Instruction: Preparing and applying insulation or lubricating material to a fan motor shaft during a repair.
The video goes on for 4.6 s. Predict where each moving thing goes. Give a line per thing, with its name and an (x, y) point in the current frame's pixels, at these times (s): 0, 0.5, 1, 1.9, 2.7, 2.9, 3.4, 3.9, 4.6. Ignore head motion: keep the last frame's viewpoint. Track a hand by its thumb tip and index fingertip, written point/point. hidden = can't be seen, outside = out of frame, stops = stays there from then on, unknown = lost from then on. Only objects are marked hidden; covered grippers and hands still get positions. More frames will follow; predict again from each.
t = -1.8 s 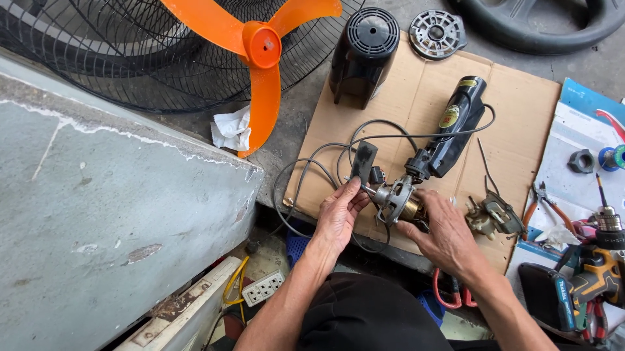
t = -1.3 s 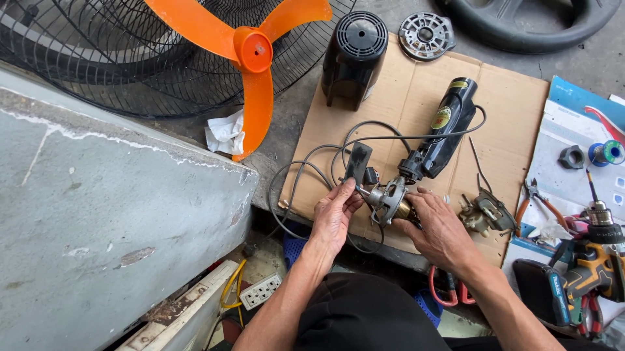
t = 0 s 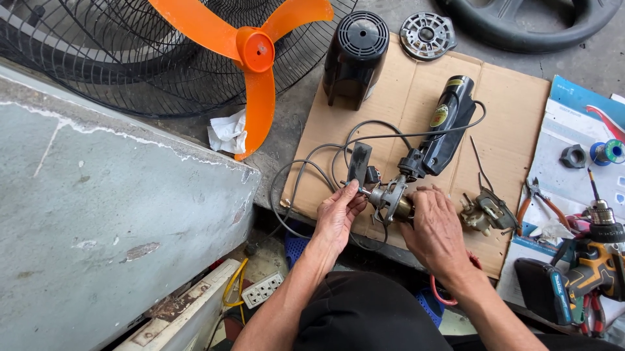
right hand: (401, 225)/(411, 196) (396, 225)/(407, 195) (396, 223)/(404, 195) (391, 222)/(401, 193) (395, 222)/(404, 192) (396, 222)/(404, 192) (393, 219)/(399, 192) (393, 219)/(401, 190) (393, 220)/(404, 189)

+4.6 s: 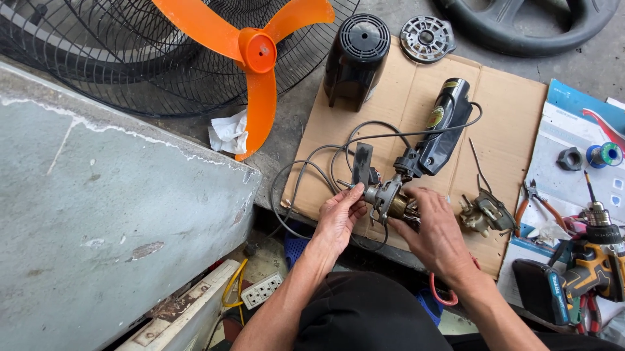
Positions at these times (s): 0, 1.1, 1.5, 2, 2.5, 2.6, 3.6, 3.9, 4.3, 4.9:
gray sandpaper strip: (362, 165) (364, 166) (365, 166) (367, 165) (368, 164) (370, 165) (360, 181) (353, 182) (351, 179) (357, 177)
brass-colored motor rotor with steel shaft: (399, 206) (401, 207) (403, 207) (405, 206) (405, 207) (405, 208) (404, 227) (395, 229) (398, 226) (405, 226)
gray metal motor end housing: (385, 197) (387, 197) (388, 197) (391, 197) (390, 197) (391, 199) (389, 219) (381, 220) (384, 218) (390, 218)
left hand: (361, 185)/(358, 193) (360, 184)/(359, 192) (361, 183)/(359, 191) (362, 184)/(361, 191) (361, 183)/(360, 191) (362, 184)/(360, 191) (353, 197)/(362, 201) stops
right hand: (393, 221)/(403, 190) (394, 223)/(403, 191) (394, 224)/(403, 191) (396, 222)/(404, 194) (394, 223)/(405, 195) (395, 224)/(408, 197) (399, 240)/(406, 217) (389, 243)/(399, 217) (394, 241)/(401, 216) (398, 240)/(408, 220)

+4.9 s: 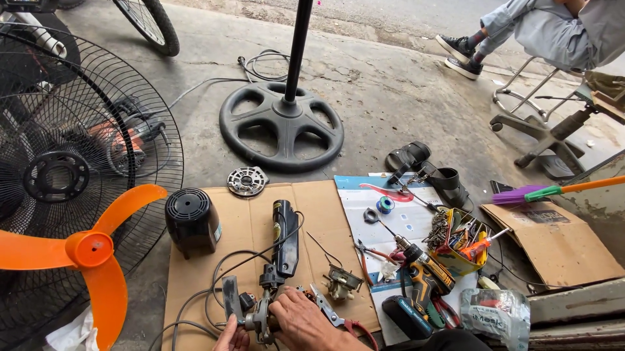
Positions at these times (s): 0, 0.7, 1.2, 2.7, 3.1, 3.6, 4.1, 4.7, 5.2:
gray sandpaper strip: (231, 297) (228, 283) (228, 284) (230, 283) (228, 283) (227, 283) (222, 287) (232, 283) (229, 280)
brass-colored motor rotor with steel shaft: (274, 318) (271, 299) (272, 299) (274, 298) (272, 298) (273, 299) (271, 300) (268, 299) (265, 298)
gray metal motor end housing: (260, 319) (256, 301) (259, 301) (261, 300) (259, 299) (259, 300) (258, 302) (255, 299) (252, 299)
left hand: (231, 318)/(243, 318) (230, 302)/(233, 307) (229, 303)/(232, 308) (229, 303)/(232, 308) (227, 303)/(231, 308) (226, 303)/(230, 308) (222, 304)/(226, 310) (228, 302)/(232, 309) (226, 300)/(231, 306)
right hand: (276, 334)/(274, 310) (270, 318)/(268, 293) (275, 318)/(269, 291) (272, 317)/(270, 290) (274, 318)/(268, 289) (273, 320)/(270, 289) (272, 319)/(267, 292) (267, 318)/(263, 291) (264, 313)/(261, 288)

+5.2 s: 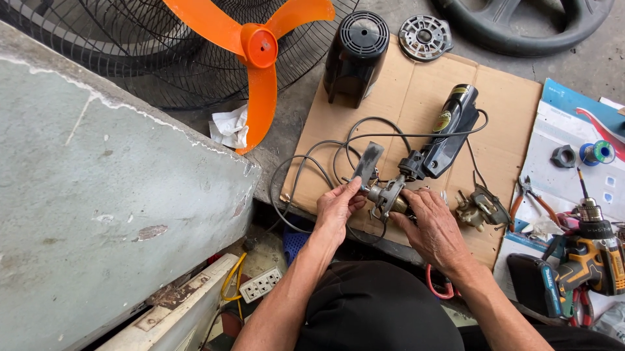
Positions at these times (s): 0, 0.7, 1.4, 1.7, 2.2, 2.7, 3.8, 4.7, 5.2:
gray sandpaper strip: (367, 163) (364, 162) (363, 162) (370, 162) (318, 147) stops
left hand: (358, 179)/(357, 187) (358, 176)/(358, 186) (355, 175)/(357, 185) (358, 176)/(359, 185) (310, 165)/(325, 171) (364, 186)/(357, 183) (353, 177)/(360, 182) (290, 143)/(270, 128) (286, 141)/(268, 135)
right hand: (391, 215)/(401, 192) (390, 214)/(400, 189) (392, 214)/(401, 192) (390, 215)/(400, 188) (396, 211)/(404, 189) (395, 214)/(405, 192) (395, 217)/(414, 200) (406, 217)/(421, 194) (404, 217)/(422, 194)

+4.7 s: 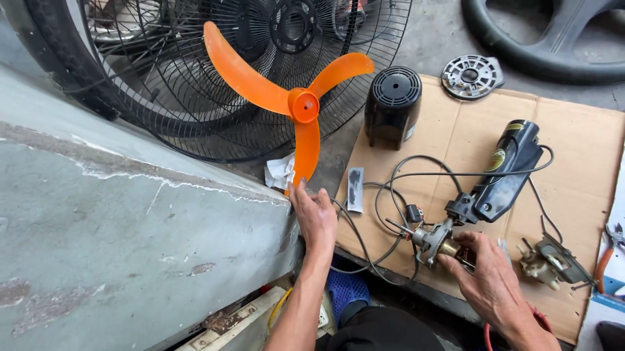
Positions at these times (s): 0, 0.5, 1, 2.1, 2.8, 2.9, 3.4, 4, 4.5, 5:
small piece of white tissue: hidden hidden (287, 183) (386, 229) (382, 231) (385, 225) (390, 237) (405, 217) (395, 227) (386, 217)
left hand: (323, 192)/(306, 180) (322, 189)/(306, 184) (324, 186)/(310, 194) (384, 236)/(380, 229) (392, 236)/(379, 228) (394, 235)/(383, 227) (396, 236)/(395, 234) (402, 225)/(397, 228) (398, 231)/(397, 233) (386, 220)/(386, 226)

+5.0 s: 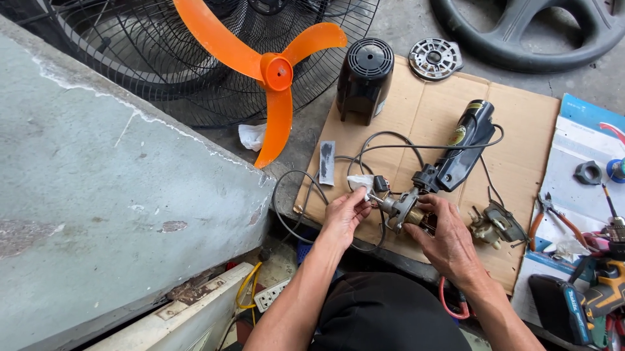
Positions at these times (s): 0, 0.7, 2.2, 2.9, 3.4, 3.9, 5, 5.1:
small piece of white tissue: (361, 184) (361, 187) (356, 184) (350, 180) (346, 169) stops
brass-colored motor rotor with steel shaft: (415, 214) (417, 213) (413, 213) (416, 206) (420, 202) (419, 199) (431, 214) (434, 214)
gray metal motor end housing: (400, 209) (400, 209) (398, 207) (399, 200) (403, 196) (400, 196) stops
left hand: (362, 187)/(360, 194) (368, 190)/(364, 196) (363, 187)/(357, 191) (354, 182)/(348, 182) (351, 183)/(333, 159) (411, 225)/(404, 170) (398, 220)/(403, 174) (397, 218)/(403, 173)
right hand: (404, 228)/(422, 200) (405, 222)/(422, 200) (405, 228)/(422, 200) (407, 214)/(421, 194) (412, 213)/(428, 191) (415, 210)/(429, 190) (425, 226)/(439, 203) (428, 225)/(442, 204)

